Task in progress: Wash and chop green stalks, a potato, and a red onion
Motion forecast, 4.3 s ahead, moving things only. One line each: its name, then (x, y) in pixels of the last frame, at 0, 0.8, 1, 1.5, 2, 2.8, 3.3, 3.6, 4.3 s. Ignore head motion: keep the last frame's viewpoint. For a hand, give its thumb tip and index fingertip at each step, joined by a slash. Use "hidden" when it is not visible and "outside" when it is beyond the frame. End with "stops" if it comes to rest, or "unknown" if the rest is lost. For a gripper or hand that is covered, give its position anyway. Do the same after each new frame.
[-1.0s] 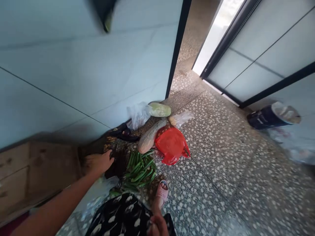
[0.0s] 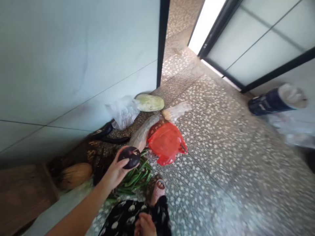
red onion: (129, 157) hidden hidden hidden outside outside outside outside outside

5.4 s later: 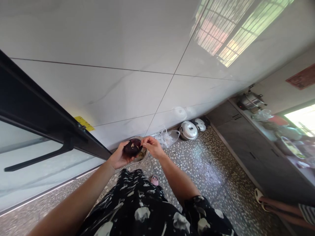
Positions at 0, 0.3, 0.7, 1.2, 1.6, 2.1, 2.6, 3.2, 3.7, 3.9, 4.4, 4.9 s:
red onion: (132, 147) (132, 147) (134, 148) (135, 149) (136, 146) (135, 147) (132, 146) (131, 144) (131, 144) (129, 142) (121, 142) (123, 143)
left hand: (132, 143)/(138, 143) (129, 143)/(137, 145) (134, 143)/(139, 143) (139, 148)/(140, 142) unknown
right hand: (144, 144)/(146, 144) (150, 139)/(152, 141) (140, 145)/(140, 141) (146, 144)/(144, 147) (145, 143)/(142, 143) (145, 144)/(142, 147) (144, 143)/(141, 144) (145, 139)/(146, 139) (141, 138)/(138, 138) (146, 135)/(145, 136) (142, 140)/(140, 142) (139, 136)/(137, 136)

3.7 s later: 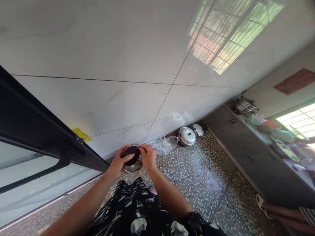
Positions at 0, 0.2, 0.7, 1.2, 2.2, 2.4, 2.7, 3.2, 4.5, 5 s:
red onion: (130, 155) (129, 153) (120, 153) (123, 154) (125, 153) (126, 153) (126, 152) (125, 153) (126, 160) (124, 156)
left hand: (134, 154)/(130, 146) (130, 153)/(129, 145) (114, 150)/(121, 148) (124, 158)/(123, 147) (132, 163)/(122, 144) (132, 163)/(124, 144) (130, 163)/(124, 143) (127, 163)/(126, 144) (123, 167)/(127, 151) (124, 154)/(126, 149)
right hand: (141, 148)/(138, 148) (146, 145)/(145, 146) (141, 149)/(139, 151) (138, 146)/(136, 146) (136, 156)/(134, 158) (138, 156)/(135, 159) (138, 154)/(138, 155) (138, 154)/(139, 157) (144, 146)/(144, 147) (142, 149)/(140, 145)

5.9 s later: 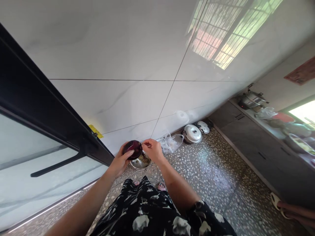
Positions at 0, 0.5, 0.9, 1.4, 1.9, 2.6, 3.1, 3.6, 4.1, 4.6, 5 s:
red onion: (132, 150) (133, 151) (132, 151) (133, 151) (133, 155) (133, 157) (132, 158) (134, 157) (134, 157) (134, 157) (129, 156)
left hand: (134, 150)/(132, 143) (134, 152)/(133, 143) (133, 150)/(132, 143) (133, 151)/(133, 143) (134, 156)/(133, 145) (133, 156)/(134, 151) (135, 158)/(131, 150) (138, 159)/(134, 150) (137, 159)/(134, 149) (132, 161)/(133, 148) (124, 154)/(128, 150)
right hand: (143, 146)/(141, 146) (147, 146)/(145, 147) (141, 147)/(139, 145) (145, 143)/(143, 144) (145, 146)/(141, 147) (148, 149)/(148, 146) (140, 155)/(140, 154) (143, 153)/(139, 153) (144, 151)/(141, 151) (148, 144)/(147, 146) (149, 149)/(148, 149)

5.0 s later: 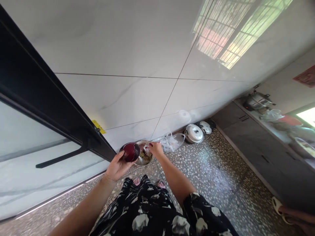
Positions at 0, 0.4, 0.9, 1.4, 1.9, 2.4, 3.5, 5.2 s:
left hand: (125, 150)/(129, 147) (133, 159)/(130, 145) (140, 161)/(135, 147) (139, 157)/(133, 145) (131, 148)/(133, 145) (130, 147)/(135, 144) (139, 149)/(134, 146) (138, 145)/(138, 147)
right hand: (150, 146)/(149, 147) (138, 152)/(135, 147) (142, 157)/(138, 147) (146, 149)/(141, 145) (146, 145)/(146, 145) (141, 148)/(140, 144) (144, 151)/(139, 145) unknown

